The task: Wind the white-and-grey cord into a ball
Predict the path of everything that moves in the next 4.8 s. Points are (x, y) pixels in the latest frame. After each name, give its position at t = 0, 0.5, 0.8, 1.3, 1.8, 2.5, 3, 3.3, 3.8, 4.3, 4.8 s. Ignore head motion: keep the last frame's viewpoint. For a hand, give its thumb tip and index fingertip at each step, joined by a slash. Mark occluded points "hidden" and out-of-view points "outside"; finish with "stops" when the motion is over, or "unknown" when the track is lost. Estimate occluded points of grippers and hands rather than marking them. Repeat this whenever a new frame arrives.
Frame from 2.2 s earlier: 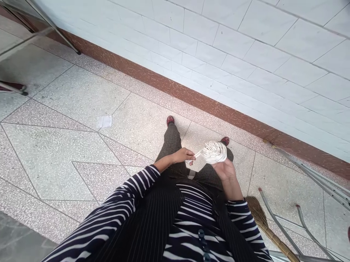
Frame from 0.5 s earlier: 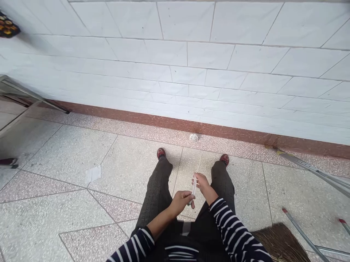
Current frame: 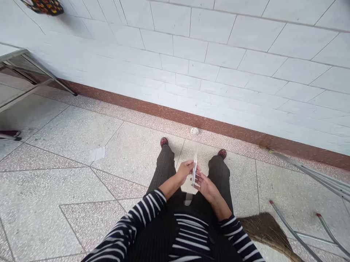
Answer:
white cord end coil: (194, 172) (192, 176) (194, 182) (195, 182) (200, 169) (195, 173) (201, 172) (201, 173) (198, 172) (201, 171) (200, 167)
left hand: (198, 163)/(198, 166) (195, 167)/(196, 169) (192, 173)/(193, 173) (193, 174)/(199, 175) (194, 171)/(196, 173) (196, 168)/(194, 174) (192, 166)/(196, 160) (200, 170)/(204, 169) (196, 160)/(200, 162) (194, 166)/(200, 167) (187, 168)/(194, 169)
right hand: (199, 173)/(195, 173) (192, 180)/(191, 180) (192, 182)/(191, 182) (194, 183)/(191, 182) (196, 173)/(195, 164) (200, 180)/(194, 177) (199, 176)/(195, 170) (200, 176)/(194, 173) (200, 176)/(194, 173) (204, 172)/(202, 171) (202, 174)/(200, 169)

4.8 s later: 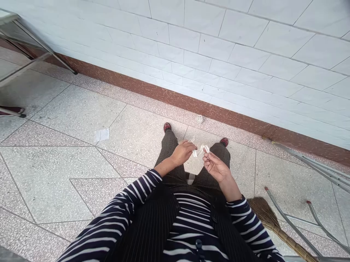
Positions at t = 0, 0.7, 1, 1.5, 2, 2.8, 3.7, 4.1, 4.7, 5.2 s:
white cord end coil: (205, 149) (202, 152) (200, 159) (201, 154) (202, 161) (213, 140) (201, 163) (207, 145) (207, 147) (201, 159)
left hand: (191, 150)/(198, 151) (199, 144)/(203, 145) (198, 145)/(203, 147) (199, 161)/(196, 166) (199, 147)/(200, 149) (201, 160)/(199, 165) (197, 156)/(196, 158) (198, 160)/(196, 164) (197, 164)/(194, 167) (195, 156)/(196, 158)
right hand: (207, 154)/(204, 151) (200, 157)/(198, 158) (200, 162)/(195, 161) (202, 153)/(199, 152) (202, 159)/(199, 165) (214, 141)/(211, 141) (199, 173)/(198, 159) (202, 165)/(202, 144) (203, 167)/(202, 145) (201, 182)/(194, 159)

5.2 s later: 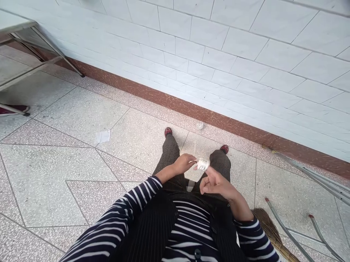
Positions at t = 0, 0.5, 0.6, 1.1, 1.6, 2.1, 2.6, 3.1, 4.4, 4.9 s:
white cord end coil: (202, 165) (201, 174) (204, 172) (200, 173) (210, 154) (199, 173) (197, 176) (214, 156) (202, 163) (198, 168)
left hand: (196, 162)/(197, 165) (200, 162)/(200, 165) (201, 164)/(201, 166) (201, 169)/(198, 172) (199, 172)/(196, 174) (196, 166)/(194, 169) (195, 171)/(191, 172) (197, 175)/(194, 176) (198, 152)/(198, 154) (195, 161)/(192, 164)
right hand: (202, 189)/(196, 165) (202, 192)/(198, 179) (204, 197)/(198, 179) (200, 188)/(198, 175) (203, 173)/(205, 156) (198, 185)/(195, 174) (194, 189)/(195, 179) (206, 177)/(207, 155) (201, 182)/(197, 161) (197, 183)/(195, 172)

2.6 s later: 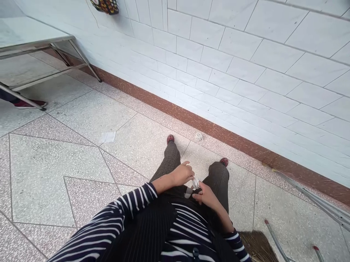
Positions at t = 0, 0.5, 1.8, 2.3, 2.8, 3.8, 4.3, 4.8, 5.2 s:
white cord end coil: (196, 183) (213, 164) (202, 170) (197, 175) (209, 167) (203, 173) (205, 172) (207, 166) (208, 165)
left hand: (194, 178)/(190, 179) (195, 182)/(192, 183) (198, 160)/(198, 162) (195, 168)/(192, 171) (198, 178)/(195, 179) (194, 165)/(193, 168) (195, 167)/(194, 171) (201, 169)/(203, 170) (203, 164)/(208, 156)
right hand: (191, 195)/(193, 186) (204, 182)/(207, 162) (199, 186)/(197, 167) (195, 189)/(194, 179) (200, 183)/(202, 171) (199, 191)/(197, 175) (199, 185)/(200, 174) (203, 175)/(202, 166) (204, 168)/(203, 166)

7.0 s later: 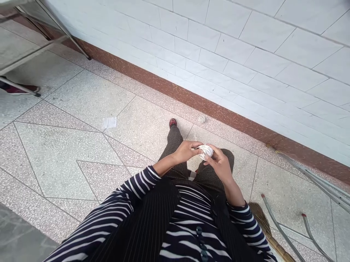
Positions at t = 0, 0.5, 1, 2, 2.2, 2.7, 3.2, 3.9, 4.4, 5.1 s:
white cord end coil: (206, 152) (210, 157) (214, 144) (209, 148) (212, 144) (206, 159) (210, 169) (261, 190) (299, 232) (253, 148)
left hand: (205, 152)/(206, 150) (207, 154)/(209, 151) (203, 159)/(199, 163) (208, 158)/(203, 165) (206, 159)/(202, 165) (201, 153)/(201, 155) (199, 159)/(199, 161) (204, 124)/(204, 127) (221, 105)/(222, 107) (200, 134)/(200, 132)
right hand: (206, 156)/(207, 144) (212, 156)/(210, 152) (214, 142)/(215, 141) (212, 149)/(214, 150) (213, 146)/(215, 146) (208, 159)/(208, 159) (216, 171)/(214, 168) (266, 183)/(261, 172) (307, 216)/(295, 213) (261, 152)/(261, 143)

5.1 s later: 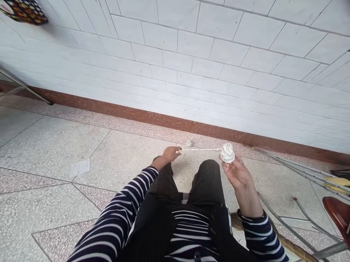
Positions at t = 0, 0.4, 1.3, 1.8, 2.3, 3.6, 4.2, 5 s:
white cord end coil: (227, 153) (206, 154) (202, 161) (203, 164) (204, 177) (193, 181) (199, 182) (194, 184)
left hand: (182, 154)/(183, 151) (206, 154)/(208, 154) (196, 165)/(194, 169) (198, 183)/(194, 187) (193, 181)/(193, 184) (189, 184)/(187, 188) (187, 176)/(188, 177) (192, 174)/(192, 177)
right hand: (228, 156)/(228, 148) (207, 156)/(209, 146) (200, 162)/(202, 160) (203, 167)/(205, 166) (204, 178)/(206, 175) (192, 183)/(193, 180) (200, 181)/(201, 178) (195, 184)/(198, 181)

